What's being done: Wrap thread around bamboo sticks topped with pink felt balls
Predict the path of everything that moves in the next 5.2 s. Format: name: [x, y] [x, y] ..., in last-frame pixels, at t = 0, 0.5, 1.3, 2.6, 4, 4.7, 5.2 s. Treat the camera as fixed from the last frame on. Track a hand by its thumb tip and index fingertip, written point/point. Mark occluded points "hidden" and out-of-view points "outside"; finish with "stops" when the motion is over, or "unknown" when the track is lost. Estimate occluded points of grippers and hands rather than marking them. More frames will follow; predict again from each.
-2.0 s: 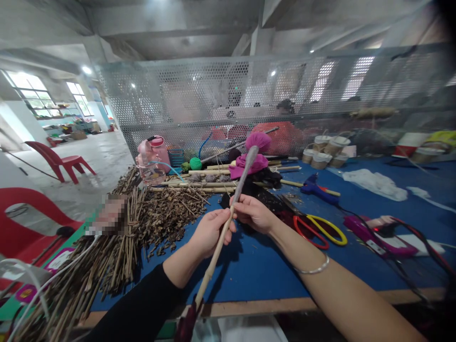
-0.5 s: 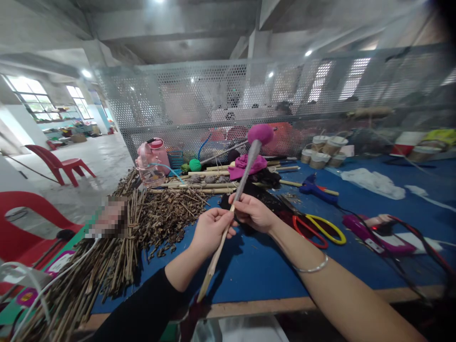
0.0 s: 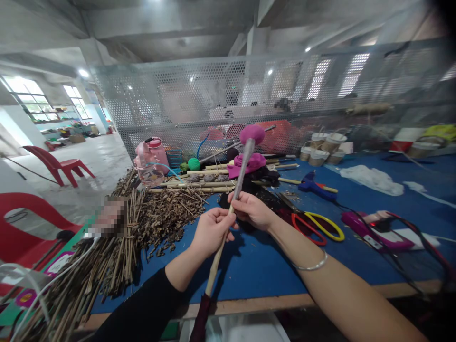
bamboo stick with pink felt ball: [232, 211] [231, 214] [220, 211] [215, 207] [214, 205] [216, 208] [216, 208]
blue hot glue gun: [316, 187] [316, 187] [316, 187] [316, 187] [310, 179] [259, 195] [251, 195]
grey thread: hidden hidden [230, 196] [226, 206] hidden hidden hidden
left hand: [237, 214]/[234, 217] [239, 221]/[233, 221] [226, 205]/[224, 197] [220, 202]/[216, 195] [213, 205]/[216, 194] [219, 207]/[221, 197] [219, 207]/[221, 197]
right hand: [231, 202]/[230, 202] [229, 204]/[231, 205] [226, 206]/[232, 212] [226, 209]/[225, 211] [309, 181]/[314, 180] [266, 206]/[257, 208] [258, 206]/[255, 214]

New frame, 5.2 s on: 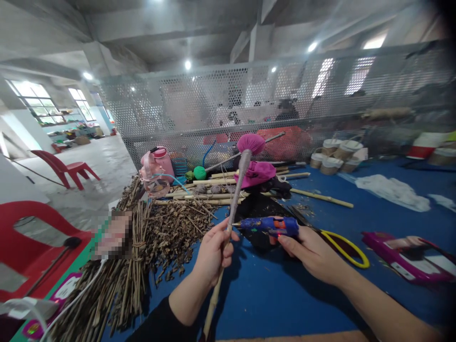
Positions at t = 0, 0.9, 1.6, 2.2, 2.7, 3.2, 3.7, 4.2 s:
blue hot glue gun: [271, 228] [274, 228] [365, 194] [337, 197] [330, 200] [339, 206] stops
grey thread: hidden hidden hidden hidden hidden [237, 244] [242, 220] [242, 222]
left hand: [232, 233]/[232, 218] [232, 234]/[232, 220] [233, 233]/[232, 219] [237, 233]/[233, 221] [236, 234]/[235, 220] [235, 231]/[233, 218] [240, 229]/[230, 215] [236, 227]/[232, 230]
right hand: [277, 236]/[272, 241] [279, 239]/[274, 242] [336, 198]/[338, 193] [337, 202]/[338, 201] [331, 204]/[333, 195] [242, 260]/[228, 247] [249, 218]/[247, 229] [244, 220]/[244, 229]

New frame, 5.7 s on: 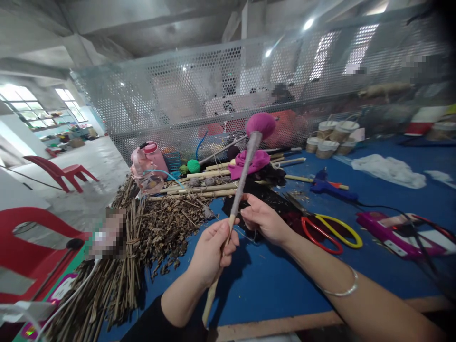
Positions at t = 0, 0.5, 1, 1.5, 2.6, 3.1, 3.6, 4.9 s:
left hand: [231, 221]/[237, 221] [231, 221]/[238, 222] [233, 222]/[226, 225] [235, 224]/[231, 221] [235, 224]/[241, 225] [237, 228]/[245, 229] [241, 229]/[237, 234] [243, 232]/[238, 231]
right hand: [240, 210]/[236, 202] [239, 210]/[242, 215] [237, 214]/[240, 219] [237, 213]/[240, 217] [240, 213]/[241, 216] [241, 217]/[234, 189] stops

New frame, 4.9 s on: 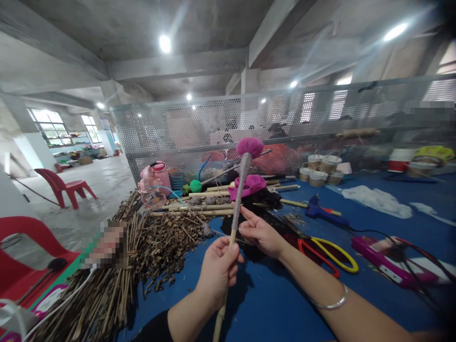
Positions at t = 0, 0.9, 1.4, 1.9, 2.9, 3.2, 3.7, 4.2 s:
bamboo stick with pink felt ball: [233, 237] [235, 235] [236, 233] [232, 237] [227, 231] [225, 230] [223, 233] [247, 248]
grey thread: [239, 237] [240, 235] [242, 234] [239, 235] [235, 235] [232, 229] [229, 236] [224, 237]
left hand: [239, 240]/[235, 243] [239, 238]/[237, 246] [239, 233]/[240, 241] [236, 235]/[234, 241] [227, 231]/[228, 238] [224, 230]/[229, 236] [228, 233]/[230, 238] [252, 255]/[249, 271]
right hand: [238, 230]/[231, 205] [239, 230]/[230, 209] [241, 225]/[234, 206] [239, 227]/[233, 206] [236, 231]/[229, 220] [234, 230]/[235, 232] [228, 242]/[231, 242] [235, 244]/[231, 239]

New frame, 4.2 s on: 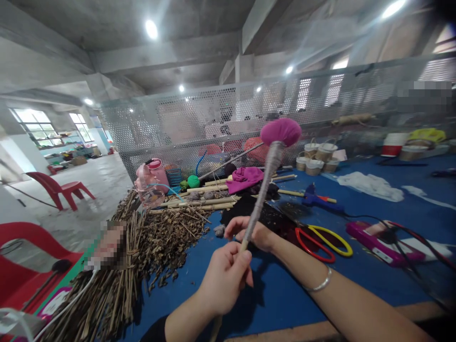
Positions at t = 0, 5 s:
grey thread: [223, 232] [222, 166]
right hand: [234, 237]/[230, 233] [222, 164]/[221, 161]

